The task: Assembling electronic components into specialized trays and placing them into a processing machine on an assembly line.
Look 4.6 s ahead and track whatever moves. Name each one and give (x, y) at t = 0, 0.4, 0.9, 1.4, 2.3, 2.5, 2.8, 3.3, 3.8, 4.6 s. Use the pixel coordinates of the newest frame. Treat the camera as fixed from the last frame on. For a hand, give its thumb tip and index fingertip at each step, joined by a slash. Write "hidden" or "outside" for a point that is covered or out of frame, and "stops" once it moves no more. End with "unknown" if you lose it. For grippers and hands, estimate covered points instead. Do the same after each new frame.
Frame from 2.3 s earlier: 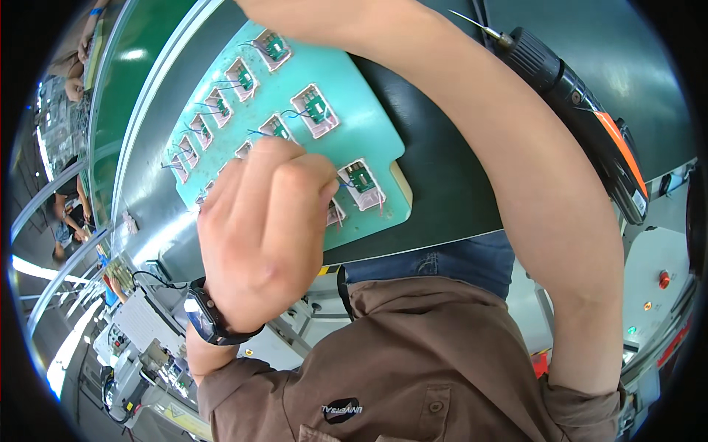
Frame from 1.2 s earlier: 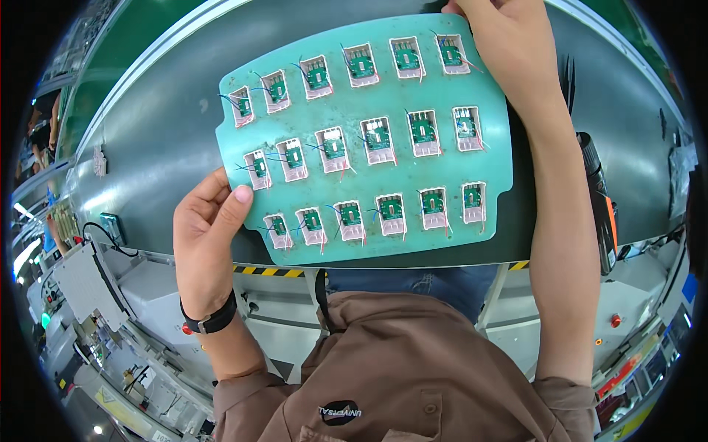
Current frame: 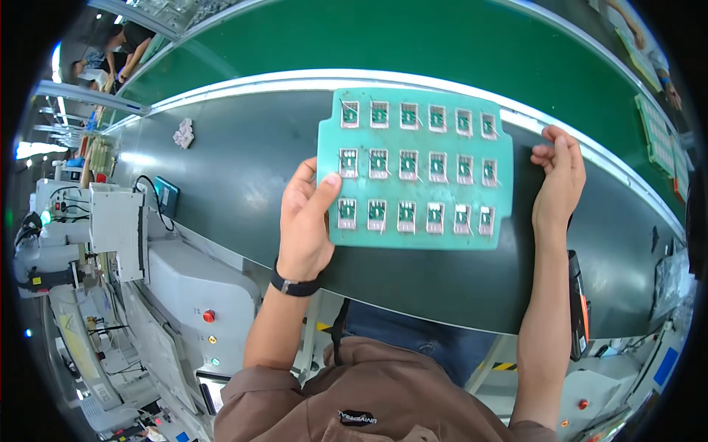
green tray with yellow base: (419, 168) (397, 58) (399, 20) (388, 17) stops
green tray with red base: hidden hidden hidden hidden outside outside outside outside (613, 420) (454, 222)
left hand: (337, 174)/(338, 158) (326, 64)/(329, 61) (338, 17)/(344, 16) (318, 6)/outside (445, 101)/(454, 79) (561, 184)/(585, 158) (594, 430)/(608, 422) (603, 421)/(616, 411) (613, 398)/(635, 377) (373, 249)/(375, 214)
right hand: (561, 138)/(546, 128) (549, 140)/(536, 133) (536, 143)/(525, 142) (535, 144)/(528, 144) outside outside outside outside outside (521, 266)/(523, 235)

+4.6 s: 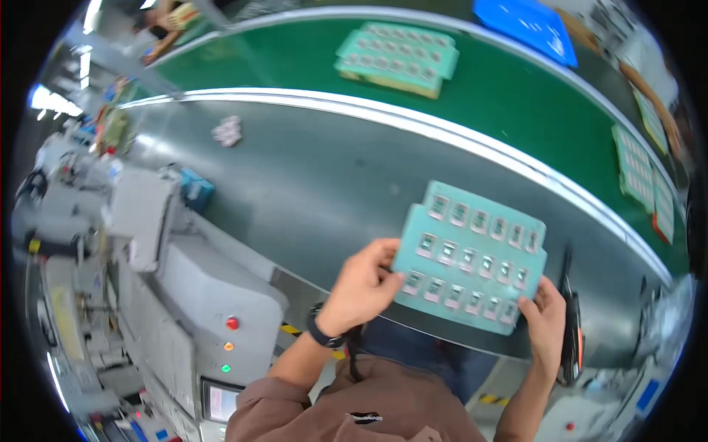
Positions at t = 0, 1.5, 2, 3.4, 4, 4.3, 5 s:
left hand: (400, 274)/(406, 245) (450, 123)/(454, 120) (448, 123)/(450, 113) (443, 119)/(442, 105) (450, 117)/(451, 114) (455, 119)/(456, 118) (456, 123)/(458, 121)
right hand: (520, 299)/(524, 274) (557, 206)/(549, 197) (554, 202)/(544, 193) (551, 196)/(541, 192) (555, 196)/(545, 193) (557, 199)/(548, 196) (558, 200)/(549, 190)

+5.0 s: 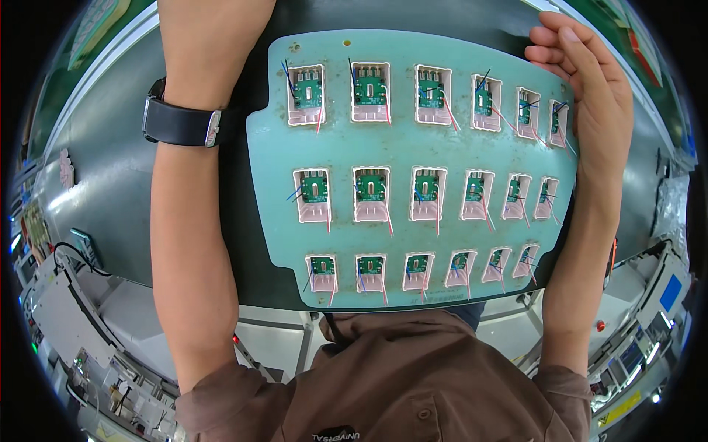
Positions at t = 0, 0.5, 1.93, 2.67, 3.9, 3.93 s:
green tray with red base: (437, 177) (437, 177) (437, 177) (437, 177) (437, 177) (410, 165)
left hand: outside outside outside outside (219, 144)/(245, 143) (233, 160)/(258, 159)
right hand: (570, 35)/(542, 16) (565, 30)/(536, 9) (566, 28)/(544, 19) (559, 22)/(536, 17) (538, 21)/(514, 15) (540, 22)/(517, 17)

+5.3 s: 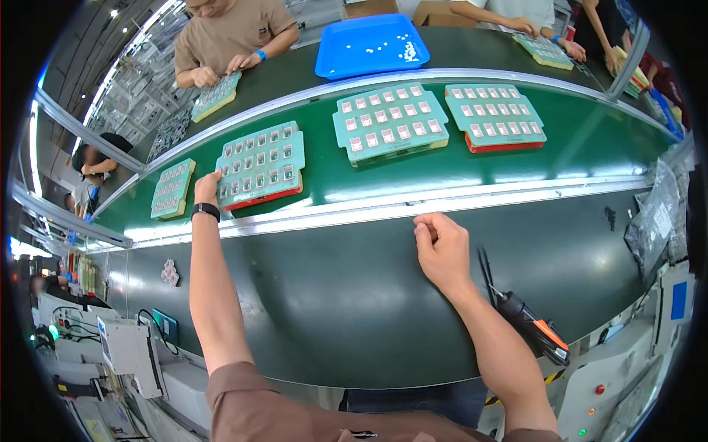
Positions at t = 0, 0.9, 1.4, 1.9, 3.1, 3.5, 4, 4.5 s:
black tweezers: (486, 272) (486, 272) hidden hidden (500, 230) (491, 226) (504, 223) (514, 229)
left hand: (219, 168)/(222, 170) (420, 234)/(412, 206) (423, 239)/(424, 211) (432, 238)/(436, 213) (483, 238)/(481, 229) (478, 228)/(477, 223) (492, 231)/(489, 220) (504, 233)/(496, 236)
right hand: (422, 224)/(419, 223) (428, 222)/(424, 214) (468, 232)/(472, 221) (472, 232)/(481, 223) (504, 205)/(497, 196) (487, 221)/(481, 212) (494, 223)/(495, 221) (504, 217)/(504, 216)

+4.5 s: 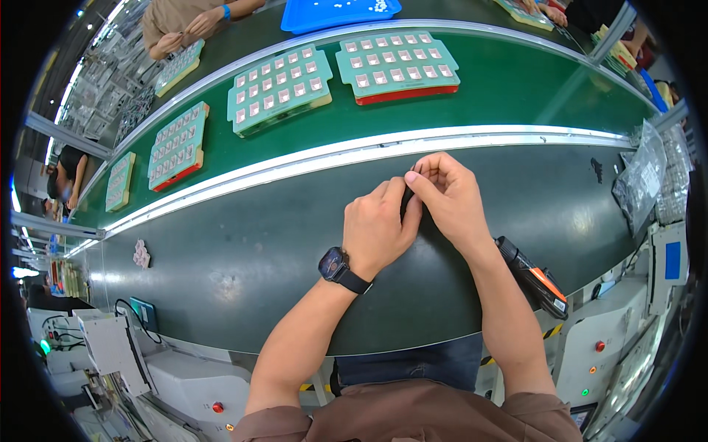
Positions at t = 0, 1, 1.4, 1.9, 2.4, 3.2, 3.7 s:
black tweezers: (408, 191) (437, 177) (446, 167) (459, 161) (479, 154) (496, 143) (502, 140)
left hand: (414, 196)/(401, 200) (435, 190)/(431, 172) (439, 186)/(438, 166) (449, 176)/(446, 167) (457, 173)/(452, 173) (467, 167)/(464, 170) (475, 164)/(471, 167)
right hand: (409, 176)/(413, 175) (443, 161)/(446, 162) (452, 159)/(449, 154) (457, 166)/(451, 153) (466, 158)/(466, 147) (475, 158)/(475, 147) (484, 156)/(484, 145)

